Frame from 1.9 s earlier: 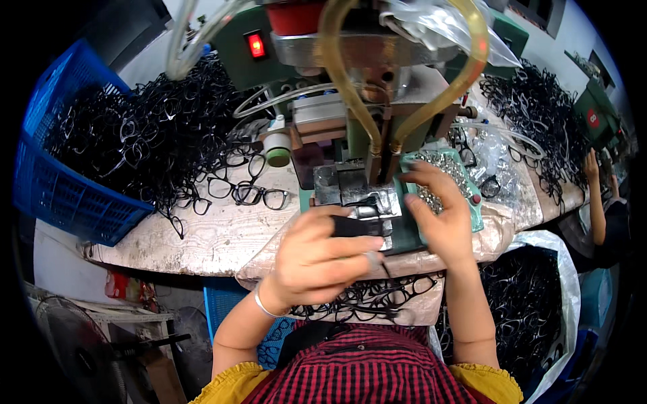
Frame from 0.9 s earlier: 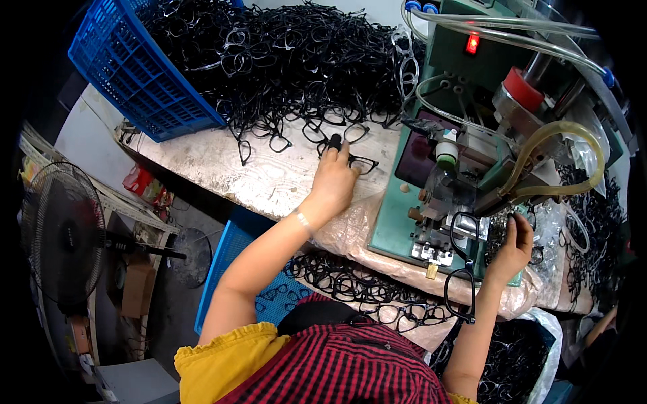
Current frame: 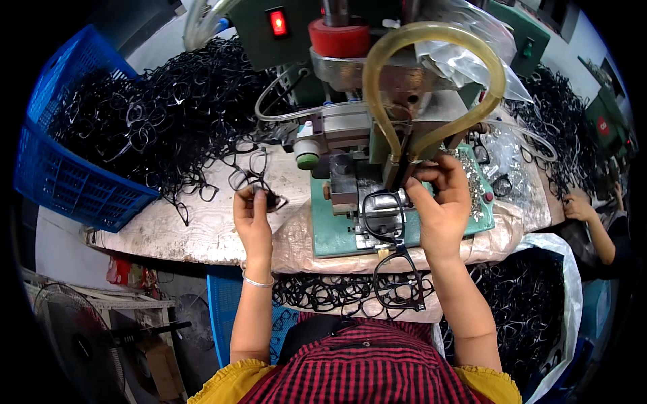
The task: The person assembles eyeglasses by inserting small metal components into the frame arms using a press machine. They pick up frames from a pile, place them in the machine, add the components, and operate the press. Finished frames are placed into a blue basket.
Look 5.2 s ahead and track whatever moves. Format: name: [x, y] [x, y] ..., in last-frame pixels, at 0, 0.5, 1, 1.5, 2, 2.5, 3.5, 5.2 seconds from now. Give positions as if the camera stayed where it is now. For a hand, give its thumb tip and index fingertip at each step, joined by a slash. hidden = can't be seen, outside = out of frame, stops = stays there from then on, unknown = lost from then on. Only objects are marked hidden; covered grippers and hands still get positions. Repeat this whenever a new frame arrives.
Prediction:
black eyeglass frame: [257, 189] [319, 224] [274, 136] [271, 125] [361, 254] [423, 236] [420, 239] hidden
black eyeglass frame: hidden hidden hidden hidden [200, 187] [200, 187] [202, 188] [247, 377]
blue plastic basket: [253, 318] [253, 318] [253, 318] [253, 318] [253, 318] [253, 318] [253, 318] [262, 327]
left hand: [256, 192]/[256, 191] [332, 224]/[328, 208] [272, 149]/[274, 137] [282, 141]/[286, 135] [355, 250]/[363, 242] [390, 262]/[409, 251] [196, 200]/[193, 191] [238, 376]/[243, 373]
right hand: [407, 183]/[424, 155] [390, 187]/[412, 144] [391, 188]/[426, 146] [396, 182]/[426, 139] [413, 221]/[432, 154] [462, 210]/[470, 200] [462, 176]/[464, 170] [517, 148]/[494, 109]

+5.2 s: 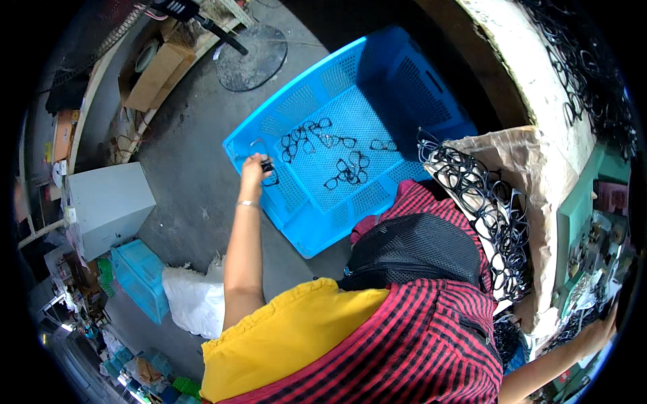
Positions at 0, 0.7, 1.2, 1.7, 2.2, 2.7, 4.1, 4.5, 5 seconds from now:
black eyeglass frame: [265, 164] [349, 205] hidden hidden hidden hidden hidden hidden hidden
blue plastic basket: [349, 141] [349, 127] stops
black eyeglass frame: hidden hidden hidden hidden hidden [594, 154] [596, 292] stops
left hand: [257, 153]/[266, 157] [347, 199]/[345, 200] [358, 200]/[354, 197] [353, 198]/[350, 198] [378, 60]/[376, 44] [587, 155]/[598, 162] [581, 244]/[596, 241] [574, 107]/[563, 103] [553, 114]/[553, 107]

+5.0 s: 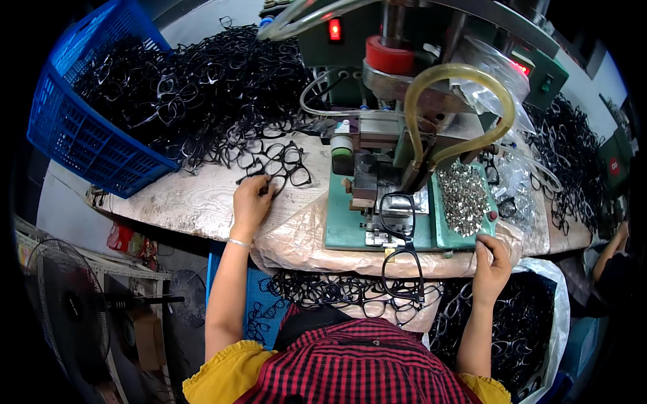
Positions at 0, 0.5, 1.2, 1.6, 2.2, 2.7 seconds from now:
black eyeglass frame: [259, 182] [266, 186] [399, 232] [400, 243] stops
left hand: [271, 184]/[267, 180] [242, 183]/[253, 195] [424, 284]/[402, 271] [370, 290]/[363, 276] [277, 189]/[278, 182] [266, 174]/[260, 171]
right hand: [480, 245]/[481, 238] [417, 188]/[435, 162] [459, 206]/[464, 198] [455, 196]/[458, 186] [476, 212]/[477, 204] [421, 186]/[428, 169]

